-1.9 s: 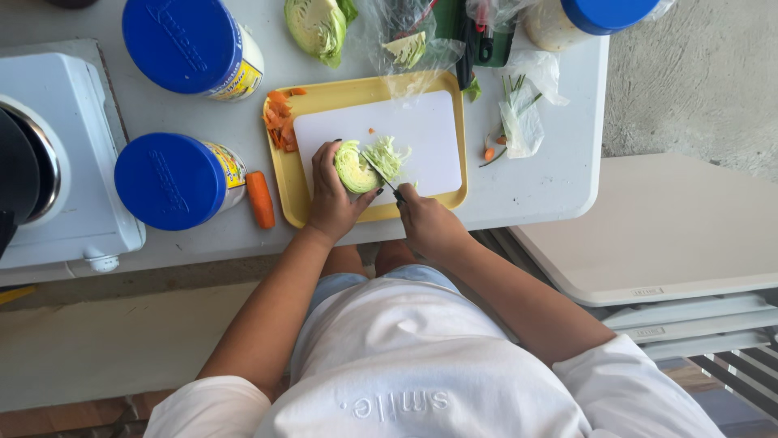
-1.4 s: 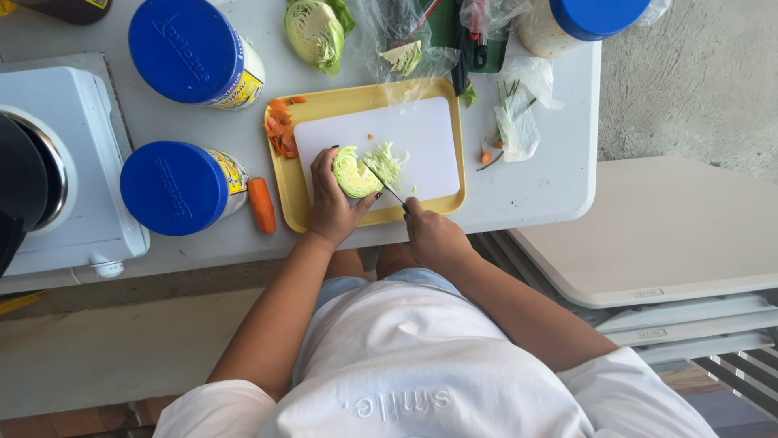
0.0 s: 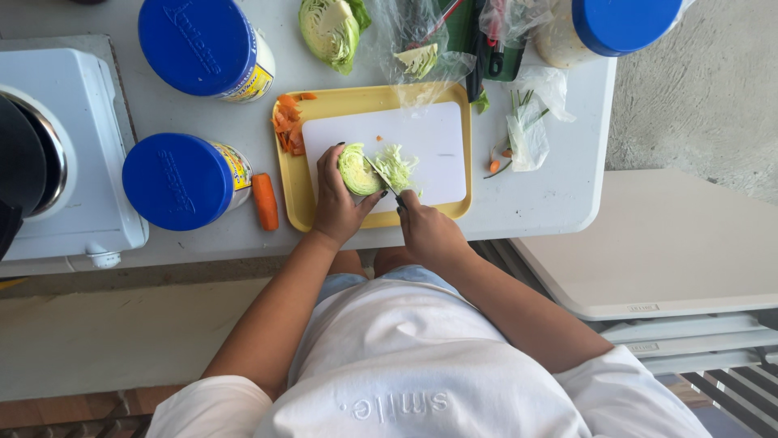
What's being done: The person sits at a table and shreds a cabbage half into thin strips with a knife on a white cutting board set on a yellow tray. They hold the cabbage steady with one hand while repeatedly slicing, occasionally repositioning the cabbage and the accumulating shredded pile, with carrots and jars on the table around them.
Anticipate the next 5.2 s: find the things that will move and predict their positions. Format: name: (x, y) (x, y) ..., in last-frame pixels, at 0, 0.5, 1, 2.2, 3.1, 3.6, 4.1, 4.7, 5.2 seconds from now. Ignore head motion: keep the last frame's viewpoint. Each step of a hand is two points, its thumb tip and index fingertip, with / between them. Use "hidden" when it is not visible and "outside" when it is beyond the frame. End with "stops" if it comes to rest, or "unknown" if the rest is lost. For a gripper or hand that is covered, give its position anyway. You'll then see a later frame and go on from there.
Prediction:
cabbage half: (357, 170) (360, 169) (358, 174) (353, 172) (355, 177) (353, 186) stops
black-handled knife: (389, 185) (389, 183) (420, 206) (381, 182) (402, 194) (392, 193) (379, 175) (385, 184) (398, 193)
left hand: (385, 191)/(339, 146) (384, 188)/(340, 141) (378, 194)/(334, 151) (375, 189)/(334, 144) (379, 191)/(331, 155) (369, 198)/(342, 177) (368, 197)/(348, 175) stops
right hand: (402, 214)/(407, 204) (402, 208)/(408, 201) (430, 226)/(435, 218) (390, 205)/(399, 201) (411, 216)/(420, 214) (400, 214)/(410, 212) (388, 197)/(397, 189) (393, 204)/(403, 201) (406, 215)/(419, 214)

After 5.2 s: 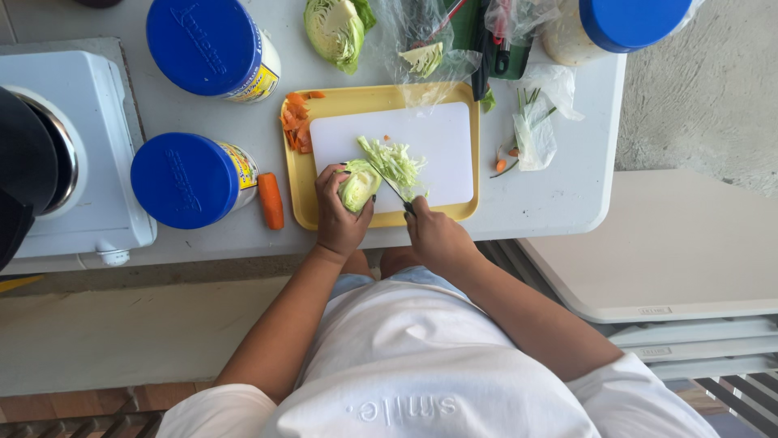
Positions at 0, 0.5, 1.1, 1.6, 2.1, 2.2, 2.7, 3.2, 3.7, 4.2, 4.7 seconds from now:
black-handled knife: (400, 196) (405, 200) (389, 186) (387, 187) (400, 195) (394, 190) (382, 183) (386, 192) (399, 197) (384, 185) (387, 188)
left hand: (371, 196)/(346, 172) (371, 194)/(347, 169) (372, 194)/(346, 167) (372, 193)/(347, 168) (372, 193)/(345, 166) (372, 193)/(344, 166) (371, 194)/(343, 167) (370, 193)/(341, 165) (371, 188)/(341, 158) stops
right hand: (409, 218)/(422, 217) (411, 221)/(423, 218) (394, 206)/(406, 203) (393, 206)/(405, 206) (408, 216)/(420, 216) (401, 209)/(414, 210) (388, 203)/(401, 202) (392, 212)/(406, 214) (405, 216)/(416, 217) (392, 206)/(405, 206) (393, 208)/(405, 209)

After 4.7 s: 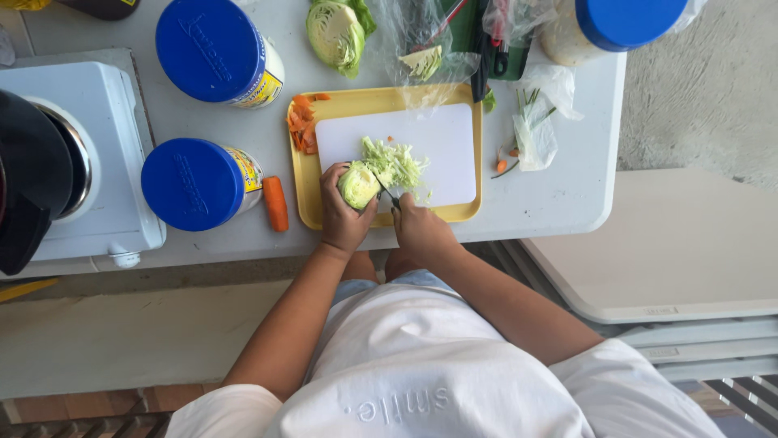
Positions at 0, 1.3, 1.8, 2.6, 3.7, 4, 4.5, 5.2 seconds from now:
cabbage half: (359, 186) (376, 176) (382, 182) (382, 179) (377, 176) stops
black-handled knife: (388, 192) (405, 191) (406, 175) (411, 193) (420, 212) (400, 172) (415, 193) (397, 181)
left hand: (375, 193)/(343, 163) (391, 208)/(365, 155) (398, 206)/(373, 156) (399, 203)/(373, 152) (392, 201)/(367, 150) (389, 202)/(365, 149) (389, 199)/(362, 150) (386, 198)/(360, 154)
right hand: (394, 211)/(407, 212) (409, 214)/(422, 213) (409, 203)/(421, 206) (412, 214)/(426, 215) (425, 238)/(438, 241) (405, 193)/(420, 195) (418, 216)/(432, 223) (401, 205)/(414, 210)

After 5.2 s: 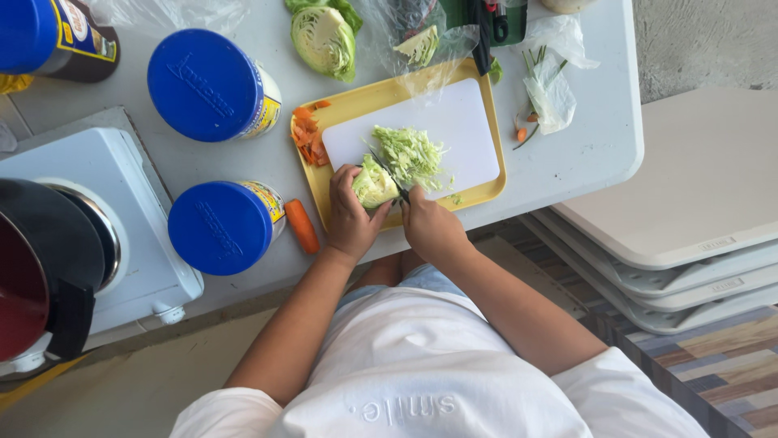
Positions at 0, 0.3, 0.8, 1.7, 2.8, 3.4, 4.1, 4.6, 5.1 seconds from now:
cabbage half: (373, 184) (367, 182) (363, 189) (362, 185) (359, 183) (359, 182) (352, 182) (348, 187) (342, 196)
black-handled knife: (396, 184) (415, 195) (400, 196) (392, 184) (383, 176) (404, 188) (383, 193) (368, 177) (354, 161)
small cabbage core piece: hidden hidden hidden hidden hidden hidden hidden (371, 169) (316, 143)
left hand: (390, 202)/(358, 167) (385, 198)/(349, 172) (382, 197)/(351, 184) (378, 196)/(352, 181) (377, 194)/(349, 178) (371, 198)/(349, 172) (362, 192)/(340, 163) (362, 196)/(335, 168) (355, 206)/(327, 185)
right hand: (405, 205)/(418, 207) (421, 212)/(434, 212) (408, 219)/(423, 220) (401, 207)/(415, 209) (392, 198)/(405, 197) (409, 205)/(422, 205) (398, 223)/(408, 214) (385, 201)/(392, 187) (369, 185)/(368, 162)

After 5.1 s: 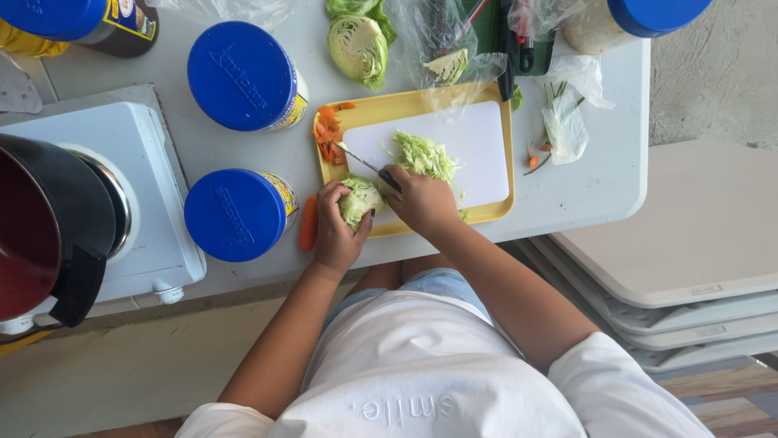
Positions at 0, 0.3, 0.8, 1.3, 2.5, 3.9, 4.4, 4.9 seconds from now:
cabbage half: (360, 201) (360, 200) (366, 188) stops
black-handled knife: (376, 169) (378, 160) (441, 129) (404, 203) (398, 198) (396, 189) (401, 202) (410, 206)
small cabbage core piece: (342, 146) (340, 134) (454, 87) stops
left hand: (370, 213)/(347, 188) (370, 213)/(346, 188) (377, 204)/(353, 178) (383, 200)/(363, 172) stops
right hand: (387, 194)/(389, 171) (388, 183)/(397, 173) (443, 152)/(447, 131) (413, 230)/(419, 210) (405, 225)/(413, 217) (402, 216)/(412, 211) (409, 223)/(419, 222) (415, 228)/(426, 225)

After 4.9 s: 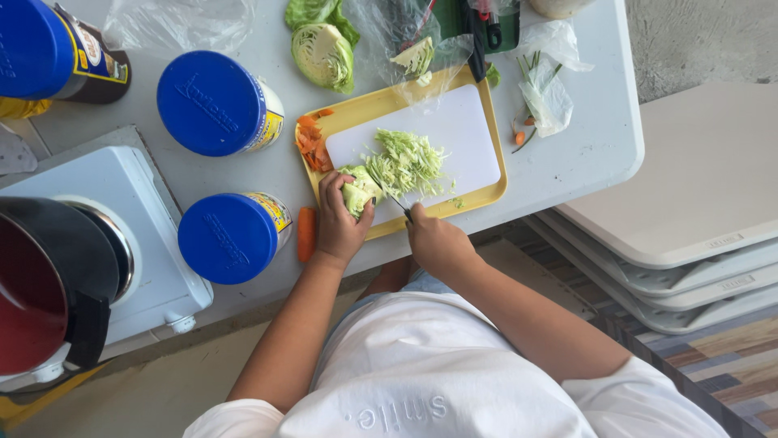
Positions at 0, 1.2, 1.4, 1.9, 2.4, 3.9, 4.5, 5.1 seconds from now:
black-handled knife: (400, 204) (399, 201) (412, 210) (403, 201) (400, 205) (377, 189) (391, 198) (414, 207)
left hand: (370, 202)/(348, 177) (371, 203)/(349, 178) (369, 204)/(346, 179) (360, 212)/(350, 178) (361, 205)/(330, 173) (377, 215)/(341, 167) (381, 213)/(354, 167) (363, 203)/(332, 165)
right hand: (409, 226)/(419, 221) (409, 221)/(421, 220) (423, 233)/(436, 233) (411, 219)/(423, 214) (407, 222)/(418, 217) (389, 209)/(400, 203) (399, 216)/(411, 213) (422, 224)/(433, 220)

